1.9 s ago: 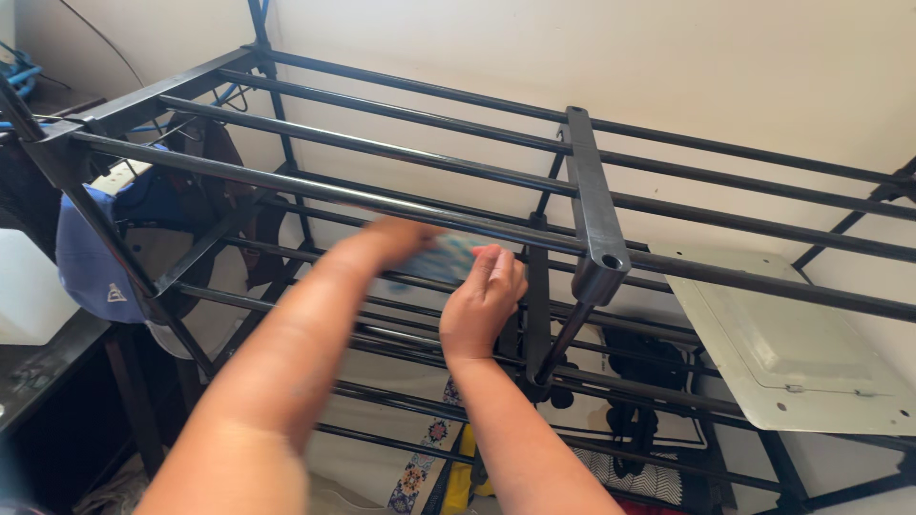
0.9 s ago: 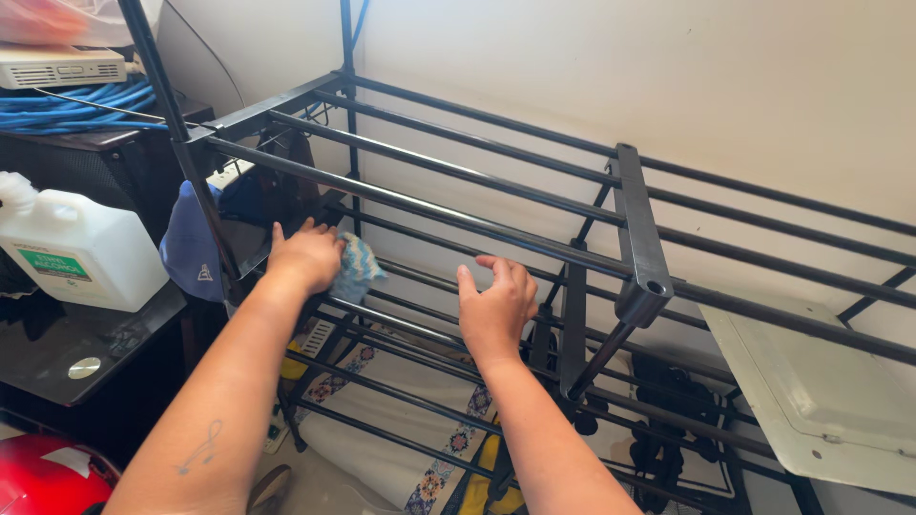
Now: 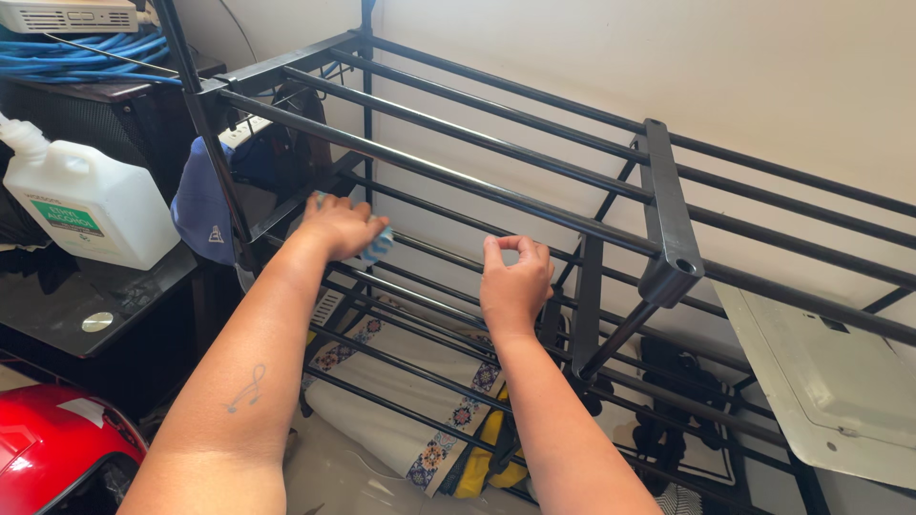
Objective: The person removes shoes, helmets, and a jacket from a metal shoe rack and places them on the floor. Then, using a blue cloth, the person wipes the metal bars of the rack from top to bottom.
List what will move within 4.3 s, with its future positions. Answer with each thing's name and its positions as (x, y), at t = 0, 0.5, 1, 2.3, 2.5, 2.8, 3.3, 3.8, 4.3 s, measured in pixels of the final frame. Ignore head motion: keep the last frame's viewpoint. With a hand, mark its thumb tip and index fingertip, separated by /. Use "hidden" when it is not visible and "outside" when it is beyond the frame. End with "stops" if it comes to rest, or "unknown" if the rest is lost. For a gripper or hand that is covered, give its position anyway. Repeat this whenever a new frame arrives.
blue and white cloth: (371, 240) (434, 276) (493, 309) hidden hidden hidden (354, 167) (327, 197) (285, 194)
left hand: (380, 219)/(369, 211) (463, 267)/(445, 257) (547, 303)/(548, 290) (360, 110)/(354, 96) (370, 115)/(365, 105) (370, 132)/(372, 130) (331, 175)/(333, 173) (308, 204)/(307, 198) (295, 224)/(291, 224)
right hand: (488, 240)/(495, 250) (515, 234)/(514, 250) (596, 268)/(572, 253) (407, 263)/(441, 242) (409, 263)/(442, 244) (413, 257)/(444, 242) (416, 253)/(447, 246) (424, 251)/(450, 248) (430, 251)/(453, 247)

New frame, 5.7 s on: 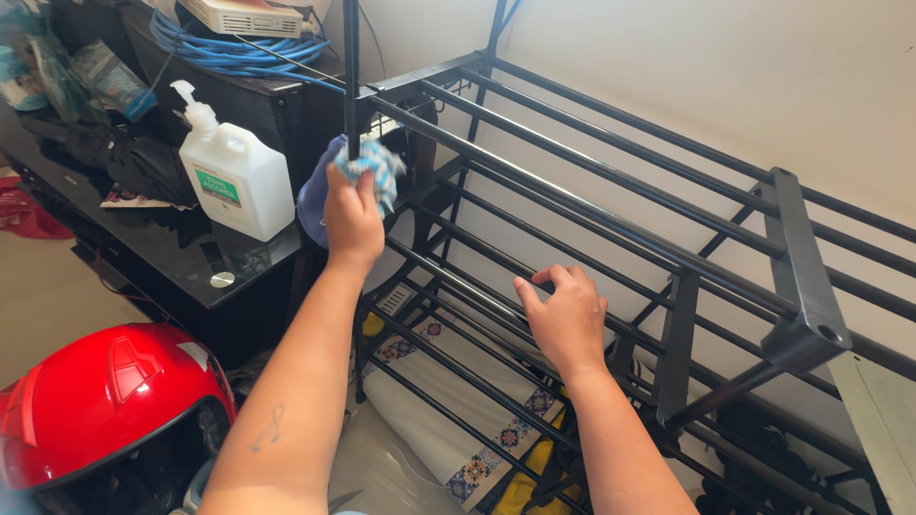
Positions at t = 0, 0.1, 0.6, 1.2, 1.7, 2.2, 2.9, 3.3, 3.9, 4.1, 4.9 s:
blue and white cloth: (371, 170) (372, 197) (364, 204) (349, 263) (358, 243) (363, 293) (384, 301) (400, 284) hidden hidden hidden
left hand: (367, 169)/(360, 163) (365, 198)/(358, 192) (368, 220)/(350, 213) (352, 284)/(343, 261) (367, 252)/(353, 234) (365, 305)/(356, 294) (396, 317)/(380, 293) (410, 305)/(394, 274) (430, 265)/(423, 243) (440, 256)/(433, 238) (445, 250)/(440, 234)
right hand: (519, 283)/(536, 284) (519, 280)/(537, 282) (520, 277)/(536, 281) (527, 273)/(540, 281) (524, 272)/(539, 278) (523, 271)/(537, 276) (523, 268)/(536, 273) (517, 274)/(533, 274) (478, 305)/(499, 288) (480, 304)/(502, 285) (482, 304)/(510, 278)

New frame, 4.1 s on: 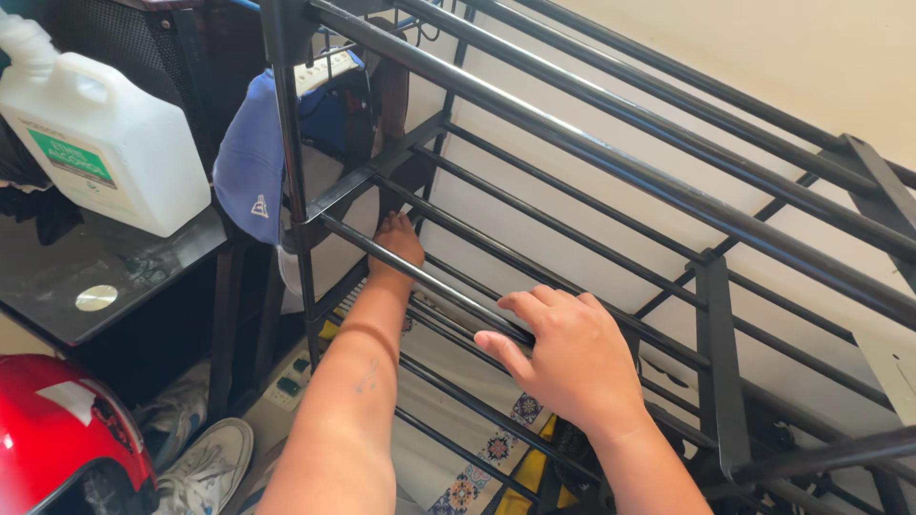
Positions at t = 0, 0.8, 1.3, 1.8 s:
left hand: (407, 237)/(397, 214) (413, 230)/(406, 209) (397, 278)/(398, 260) (574, 386)/(587, 371)
right hand: (476, 336)/(503, 304) (477, 334)/(511, 292) (478, 333)/(517, 298) (485, 338)/(523, 304)

